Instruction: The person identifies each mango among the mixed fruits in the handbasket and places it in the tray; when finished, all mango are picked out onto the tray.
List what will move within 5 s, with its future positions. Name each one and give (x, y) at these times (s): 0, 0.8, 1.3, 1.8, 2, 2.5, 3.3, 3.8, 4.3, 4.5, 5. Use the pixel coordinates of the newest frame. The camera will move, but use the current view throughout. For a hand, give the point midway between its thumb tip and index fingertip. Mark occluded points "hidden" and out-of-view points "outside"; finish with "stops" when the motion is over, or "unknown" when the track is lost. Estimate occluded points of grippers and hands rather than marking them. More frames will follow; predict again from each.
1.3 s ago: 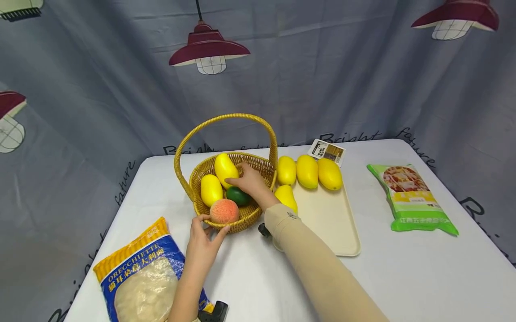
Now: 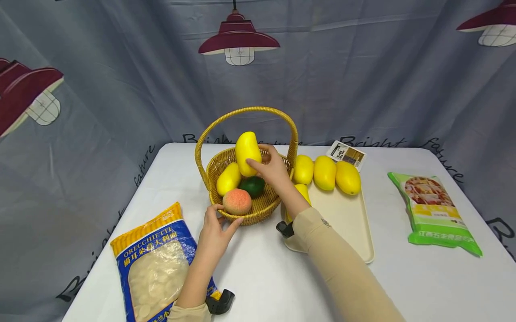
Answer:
yellow mango: (248, 154) (294, 178) (327, 198) (327, 211) stops
right hand: (257, 152) (307, 177) (341, 195) (342, 208) (339, 209) (337, 207) (337, 206) (346, 196) (307, 175) (286, 171) (251, 162)

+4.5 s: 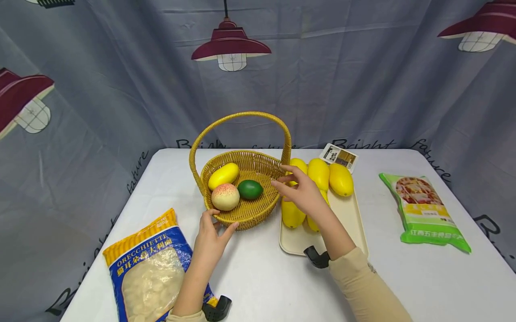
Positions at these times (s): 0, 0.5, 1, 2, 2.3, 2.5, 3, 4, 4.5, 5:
yellow mango: (223, 175) (223, 175) (223, 175) (222, 175) (222, 175) (222, 175) (224, 174) (224, 165) (239, 170) (283, 192)
right hand: (280, 173) (246, 166) (236, 165) (231, 167) (232, 168) (233, 169) (234, 168) (236, 157) (252, 161) (299, 184)

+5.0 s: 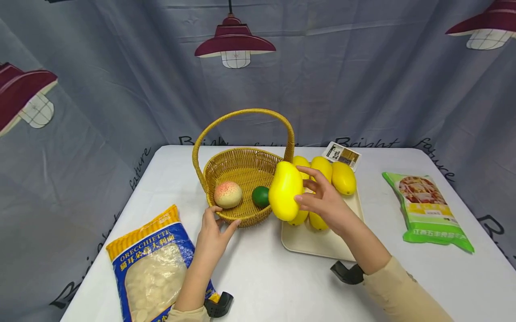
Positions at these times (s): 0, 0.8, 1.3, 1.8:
yellow mango: (286, 191) (357, 220) (349, 217) (348, 214)
right hand: (302, 182) (372, 212) (361, 208) (361, 205)

